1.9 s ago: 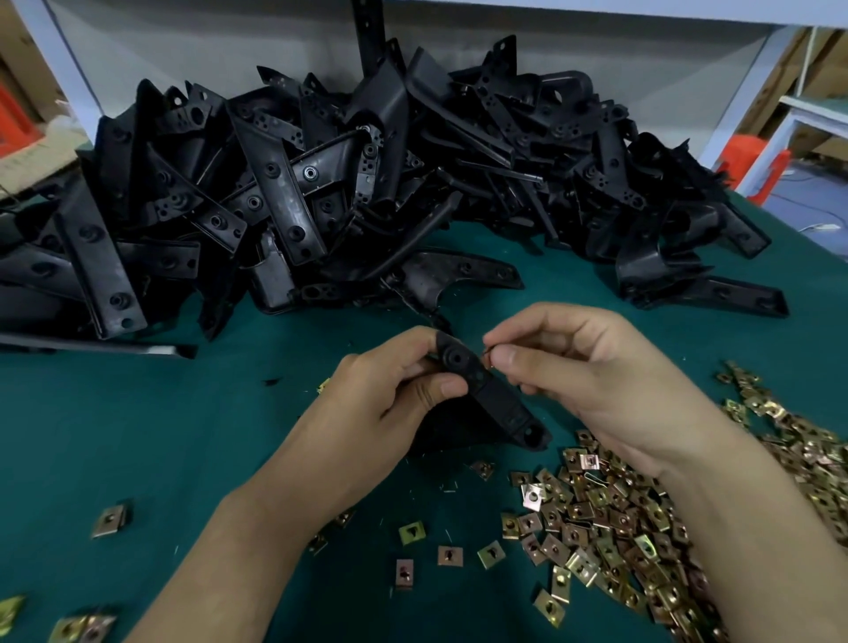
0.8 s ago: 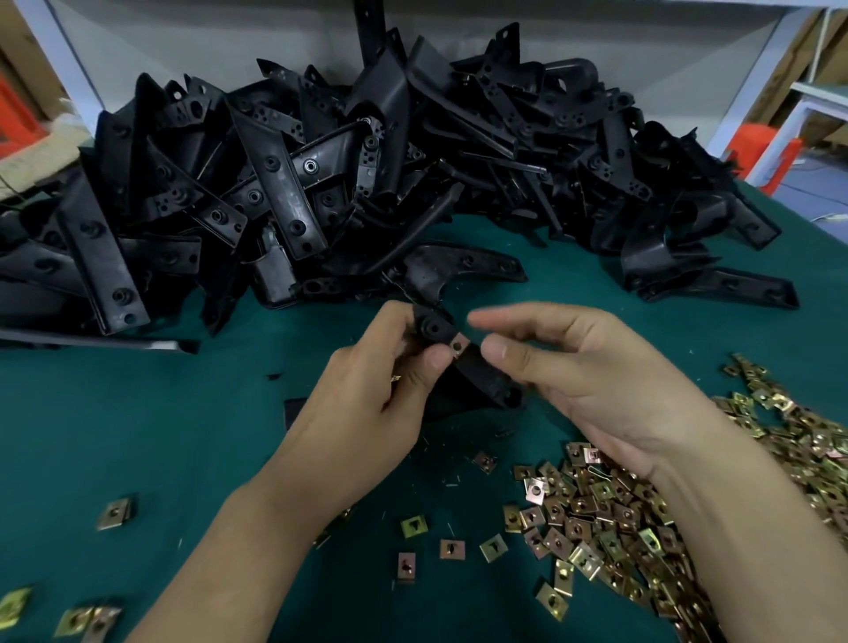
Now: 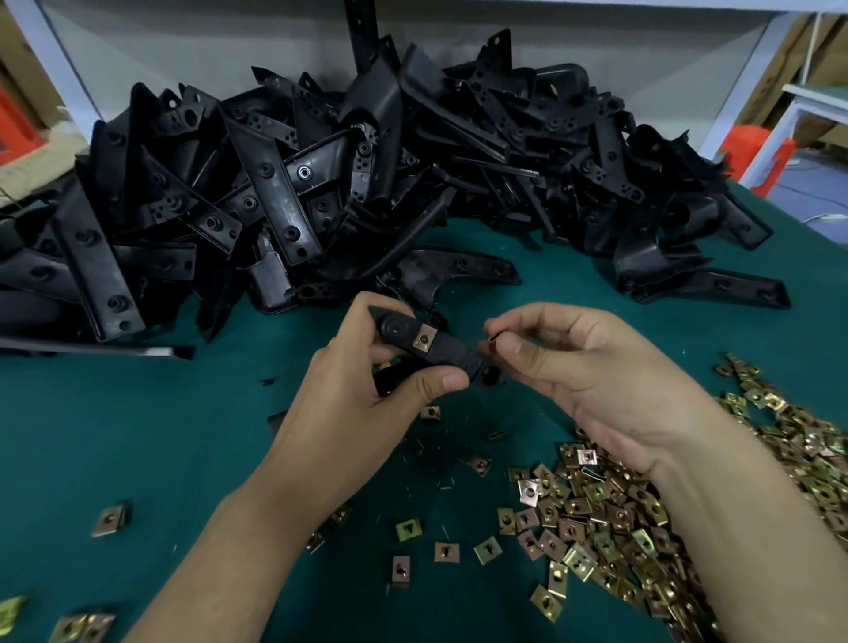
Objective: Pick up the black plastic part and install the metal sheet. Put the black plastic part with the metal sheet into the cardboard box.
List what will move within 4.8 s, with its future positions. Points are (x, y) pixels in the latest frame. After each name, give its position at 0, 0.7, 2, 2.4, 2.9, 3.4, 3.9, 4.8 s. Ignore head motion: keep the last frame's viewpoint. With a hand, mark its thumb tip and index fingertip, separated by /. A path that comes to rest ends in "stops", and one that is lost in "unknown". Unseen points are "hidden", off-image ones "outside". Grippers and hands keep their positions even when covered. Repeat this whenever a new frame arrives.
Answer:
black plastic bracket: (448, 354) (449, 352) (423, 331) (425, 350) (435, 329) (439, 300) (668, 344) outside
small brass metal clip: (425, 338) (424, 336) (400, 319) (410, 335) (410, 308) (452, 268) (784, 246) hidden
small brass metal clip: (494, 339) (489, 336) (458, 332) (450, 366) (463, 327) (503, 272) outside hidden
left hand: (471, 371)/(426, 334) (471, 368)/(425, 331) (447, 338)/(401, 308) (454, 366)/(410, 332) (416, 312)/(417, 315) (431, 328)/(431, 302) (575, 377)/(535, 341) outside
right hand: (503, 350)/(489, 332) (503, 349)/(489, 323) (468, 328)/(471, 343) (450, 364)/(457, 369) (452, 344)/(443, 327) (506, 284)/(486, 262) outside/(828, 267) unknown

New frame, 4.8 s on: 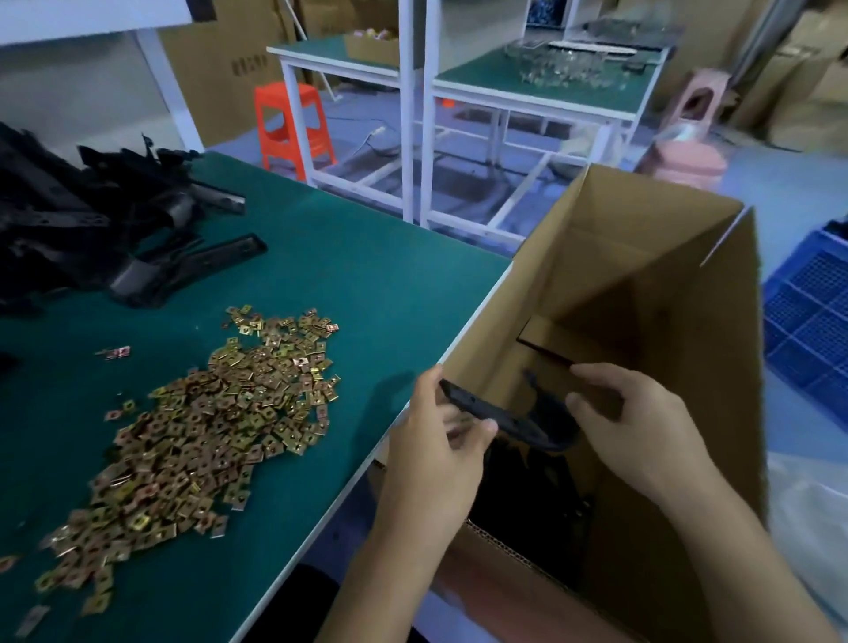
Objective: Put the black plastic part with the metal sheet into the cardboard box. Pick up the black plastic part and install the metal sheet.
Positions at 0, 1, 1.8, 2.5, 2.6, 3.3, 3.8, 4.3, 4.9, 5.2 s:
small brass metal clip: hidden hidden hidden hidden hidden hidden hidden (28, 397) outside outside
left hand: (488, 428)/(457, 371) outside outside outside outside outside outside outside outside outside
right hand: (570, 392)/(567, 362) outside outside (221, 356)/(224, 325) (224, 356)/(211, 340) (116, 361)/(99, 346) (98, 414)/(77, 410) (30, 391)/outside outside outside

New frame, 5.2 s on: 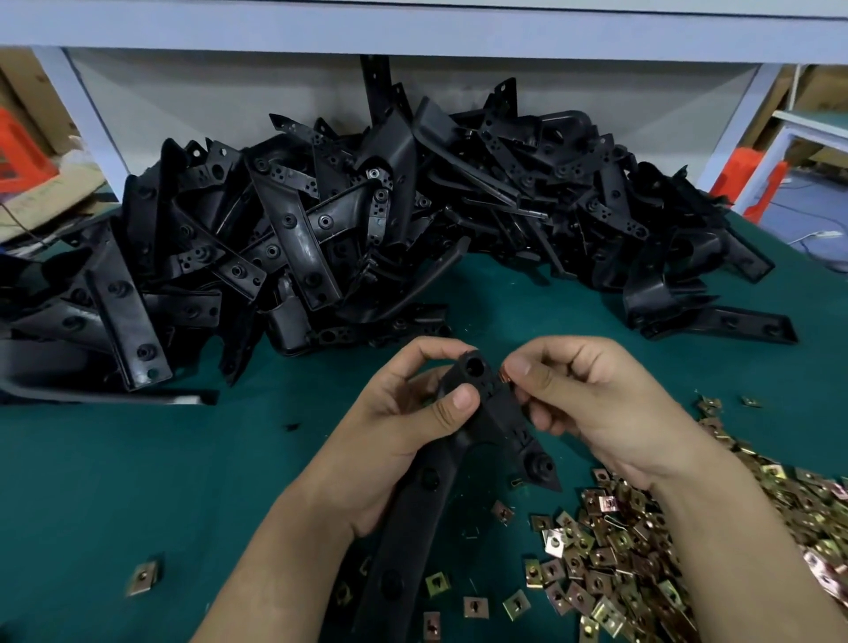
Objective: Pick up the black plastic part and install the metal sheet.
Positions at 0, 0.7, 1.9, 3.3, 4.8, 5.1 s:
black plastic bracket: (437, 464) (435, 467) (428, 479) (401, 432) (408, 458) (409, 456)
small brass metal clip: (506, 375) (496, 383) (493, 404) (435, 348) stops
left hand: (483, 393)/(476, 364) (479, 394)/(475, 366) (479, 407)/(482, 374) (423, 351)/(439, 325) (474, 403)/(456, 323) (470, 401)/(454, 324)
right hand: (512, 369)/(497, 384) (503, 378)/(499, 400) (513, 416)/(506, 426) (507, 378)/(497, 358) (485, 378)/(477, 366) (480, 369)/(473, 362)

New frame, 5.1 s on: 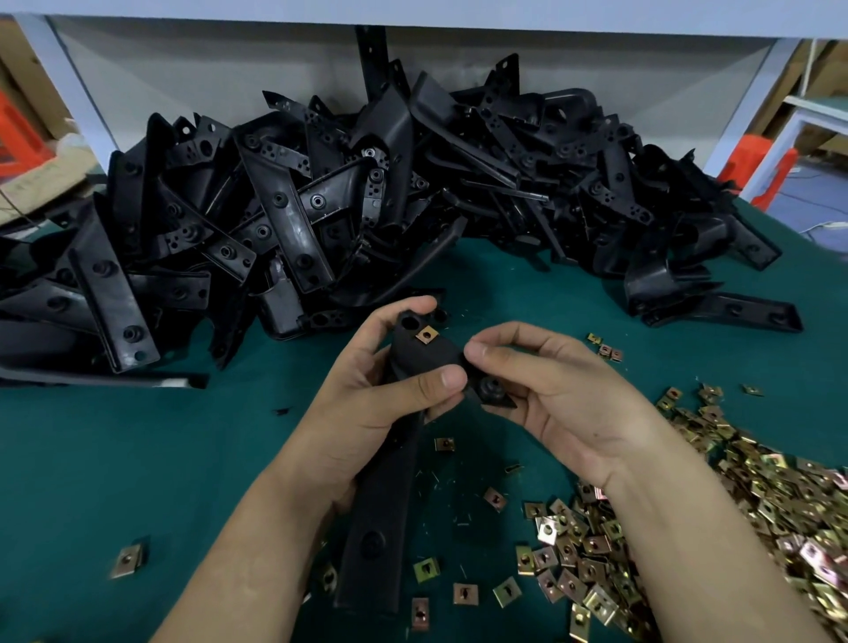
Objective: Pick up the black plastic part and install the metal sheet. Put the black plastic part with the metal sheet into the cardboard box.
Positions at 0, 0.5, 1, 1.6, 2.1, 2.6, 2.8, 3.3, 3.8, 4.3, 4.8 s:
black plastic bracket: (398, 440) (394, 445) (392, 447) (387, 482) (391, 462) (401, 438) (395, 432) (442, 334) (744, 376) hidden hidden
small brass metal clip: (427, 334) (431, 336) (429, 339) (459, 369) (443, 349) (436, 339) (423, 335) (485, 264) outside hidden hidden
small brass metal clip: hidden (477, 362) (478, 368) (496, 421) (475, 395) (465, 375) (458, 369) (518, 305) outside hidden hidden
left hand: (461, 384)/(447, 305) (454, 382)/(448, 301) (455, 387)/(449, 308) (474, 423)/(480, 332) (465, 395)/(458, 318) (447, 371)/(444, 308) (437, 365)/(429, 297) (463, 371)/(462, 311) (697, 465)/(711, 387) outside outside
right hand: (472, 352)/(466, 344) (487, 362)/(471, 352) (484, 368)/(476, 361) (497, 422)/(486, 386) (478, 398)/(468, 378) (466, 390)/(461, 377) (446, 392)/(454, 374) (494, 319)/(514, 313) (779, 418)/outside unknown

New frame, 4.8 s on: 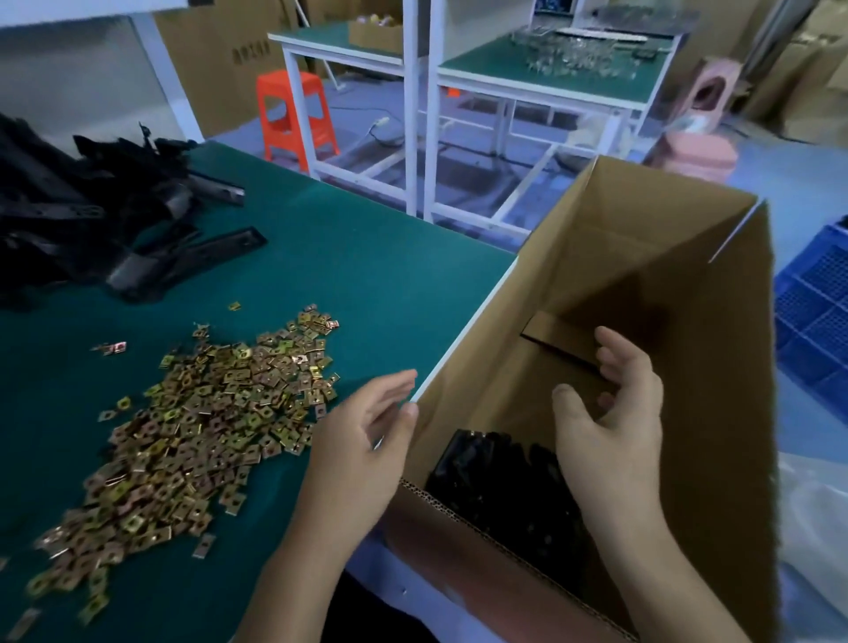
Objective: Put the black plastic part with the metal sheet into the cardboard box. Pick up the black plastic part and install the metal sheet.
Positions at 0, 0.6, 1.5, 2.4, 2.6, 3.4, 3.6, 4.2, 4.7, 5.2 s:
left hand: (410, 405)/(420, 375) outside outside outside outside outside outside outside outside outside
right hand: (560, 384)/(593, 327) (106, 465)/(89, 410) outside outside outside (19, 592)/outside (87, 547)/(25, 468) outside outside outside

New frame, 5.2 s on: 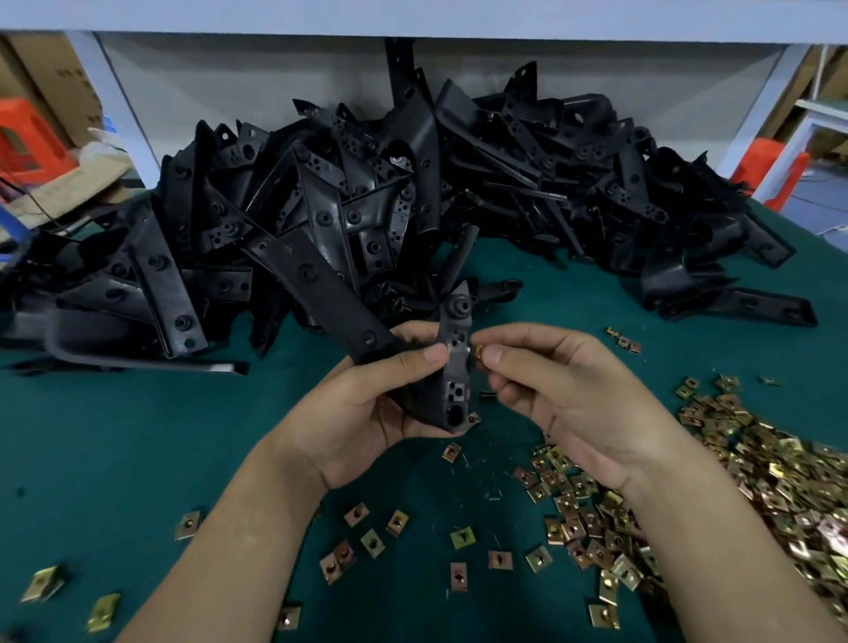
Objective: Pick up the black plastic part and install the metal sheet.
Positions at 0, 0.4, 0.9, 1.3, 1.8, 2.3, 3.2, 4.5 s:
black plastic bracket: (376, 345) (378, 350) (381, 358) (363, 341) (352, 337) (356, 340) (371, 346) (396, 322)
small brass metal clip: (478, 353) (473, 345) (459, 359) (439, 316) (423, 304) (425, 301) (446, 320) (488, 302)
small brass metal clip: hidden hidden hidden hidden (469, 350) (457, 350) (461, 374) hidden
left hand: (447, 354)/(468, 343) (451, 363)/(450, 354) (451, 380)/(462, 359) (425, 339)/(429, 335) (411, 324)/(418, 322) (407, 327)/(427, 315) (431, 345)/(435, 341) (421, 324)/(423, 296)
right hand: (490, 360)/(468, 344) (482, 354)/(467, 335) (472, 371)/(464, 340) (487, 355)/(470, 343) (472, 363)/(457, 339) (470, 358)/(455, 341) (463, 389)/(468, 355) (477, 342)/(488, 301)

